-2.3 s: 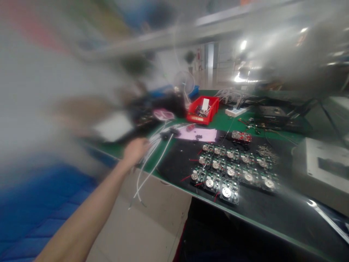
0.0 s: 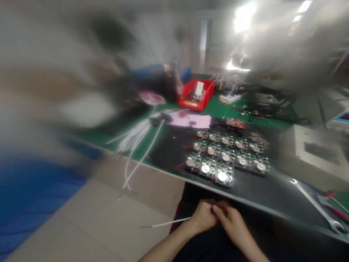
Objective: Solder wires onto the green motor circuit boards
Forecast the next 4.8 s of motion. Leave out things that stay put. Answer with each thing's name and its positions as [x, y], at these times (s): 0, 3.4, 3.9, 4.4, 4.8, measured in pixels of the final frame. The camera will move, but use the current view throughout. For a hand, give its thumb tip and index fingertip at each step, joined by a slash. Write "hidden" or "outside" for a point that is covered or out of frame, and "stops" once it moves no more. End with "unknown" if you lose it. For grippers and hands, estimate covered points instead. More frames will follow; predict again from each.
white cable with colored wire ends: [183, 220] hidden hidden [193, 192] [193, 197]
small black rubber grommet: hidden [195, 122] [224, 110] [246, 178] [247, 187]
right hand: [211, 206]/[212, 214] [195, 124]/[197, 122] [225, 109]/[226, 111] [246, 177]/[244, 178] [248, 189]/[242, 185]

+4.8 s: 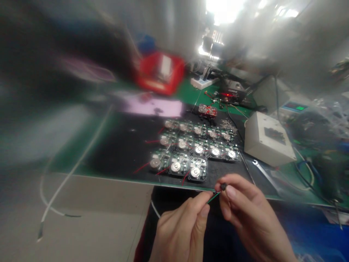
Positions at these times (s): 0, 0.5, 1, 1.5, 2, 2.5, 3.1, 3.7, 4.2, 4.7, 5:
white cable with colored wire ends: [159, 216] [154, 221] [155, 221] [171, 216] [153, 223] [136, 235] [143, 229] [146, 227] [137, 234] [133, 238] [131, 237]
small black rubber grommet: [223, 187] [218, 193] [219, 197] [215, 206] [205, 207] [193, 216] [200, 211] [199, 215] [197, 211] [193, 208] [192, 209]
left hand: [201, 211]/[210, 193] [203, 213]/[210, 196] [203, 215]/[210, 202] [207, 218]/[205, 196] unknown
right hand: [225, 191]/[218, 183] [220, 194]/[219, 190] [221, 195]/[216, 193] [223, 209]/[225, 208] [205, 211]/[206, 210] [195, 221]/[198, 220] [200, 218]/[200, 215] [195, 226]/[192, 219] [195, 215]/[194, 209] [192, 213]/[194, 210] [191, 212]/[193, 216]

